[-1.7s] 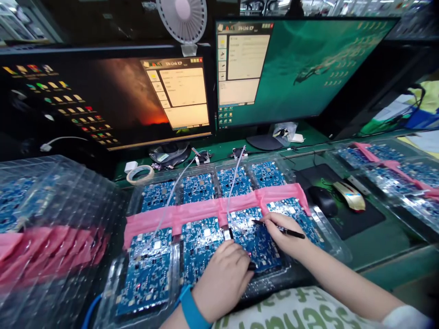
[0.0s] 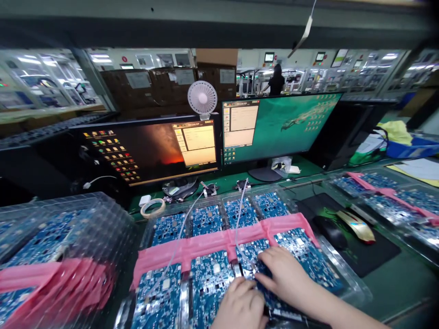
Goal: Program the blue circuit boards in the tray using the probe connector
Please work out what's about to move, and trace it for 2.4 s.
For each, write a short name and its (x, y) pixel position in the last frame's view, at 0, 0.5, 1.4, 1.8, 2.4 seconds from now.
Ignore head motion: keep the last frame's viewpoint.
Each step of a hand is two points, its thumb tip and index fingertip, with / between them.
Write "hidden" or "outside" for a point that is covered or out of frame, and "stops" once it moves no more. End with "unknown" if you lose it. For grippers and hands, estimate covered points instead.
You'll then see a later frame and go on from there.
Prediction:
black marker pen: (285, 314) (295, 320) (285, 308) (284, 309) (285, 313)
white probe connector cable: (240, 208) (241, 211) (242, 194) (223, 197) (222, 199)
left hand: (266, 318)/(262, 307) (270, 324)/(259, 313) (271, 325)/(259, 310) (274, 322)/(257, 312) (273, 320)/(258, 312)
right hand: (263, 270)/(261, 264) (258, 263)/(259, 270) (251, 194)/(251, 196) (236, 206)/(241, 211) (237, 208)/(241, 212)

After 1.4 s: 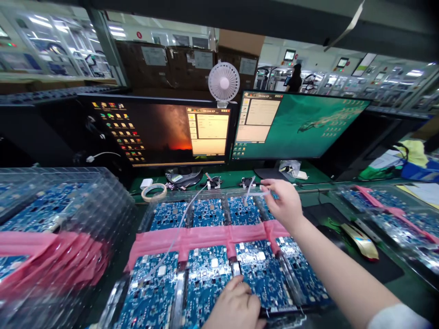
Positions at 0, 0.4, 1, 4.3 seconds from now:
black marker pen: (281, 313) (280, 313) (281, 318) (270, 321)
white probe connector cable: (250, 191) (226, 191) (225, 193) (221, 199)
left hand: (265, 327)/(254, 310) (269, 324)/(251, 312) (268, 323)/(253, 312) outside/(236, 319)
right hand: (261, 192)/(259, 194) (239, 203)/(244, 208) (240, 205)/(243, 209) unknown

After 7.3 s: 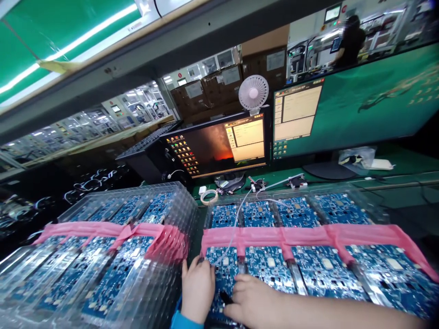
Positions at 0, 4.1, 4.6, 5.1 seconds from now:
black marker pen: (227, 299) hidden (339, 264) (322, 199)
gray probe connector cable: (237, 212) (229, 192) stops
left hand: (210, 265)/(211, 270) (353, 305)/(317, 283) (329, 277)/(318, 262) (302, 244)/(304, 237)

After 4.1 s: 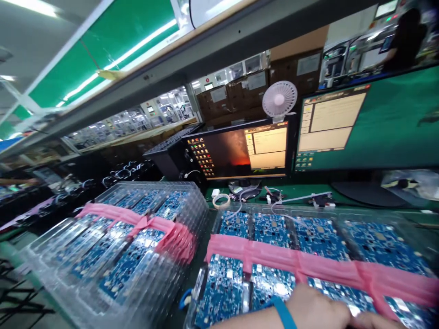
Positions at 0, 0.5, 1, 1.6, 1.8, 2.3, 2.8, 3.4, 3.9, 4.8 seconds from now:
black marker pen: hidden (370, 314) (353, 226) (347, 227) (362, 226) (355, 251) (356, 279) (344, 267) (343, 265) (337, 259)
white probe connector cable: (280, 209) (280, 209) (280, 209) (280, 209) (280, 209) (280, 209) (280, 209) (279, 205) (278, 205) (337, 231)
left hand: outside/(336, 328) (354, 327)/(340, 303) (321, 275)/(324, 267) (321, 274)/(324, 268) (319, 270)/(324, 265) (307, 253)/(309, 249) (321, 280)/(328, 275) (317, 271)/(321, 265) (316, 270)/(319, 259) (317, 269)/(319, 257)

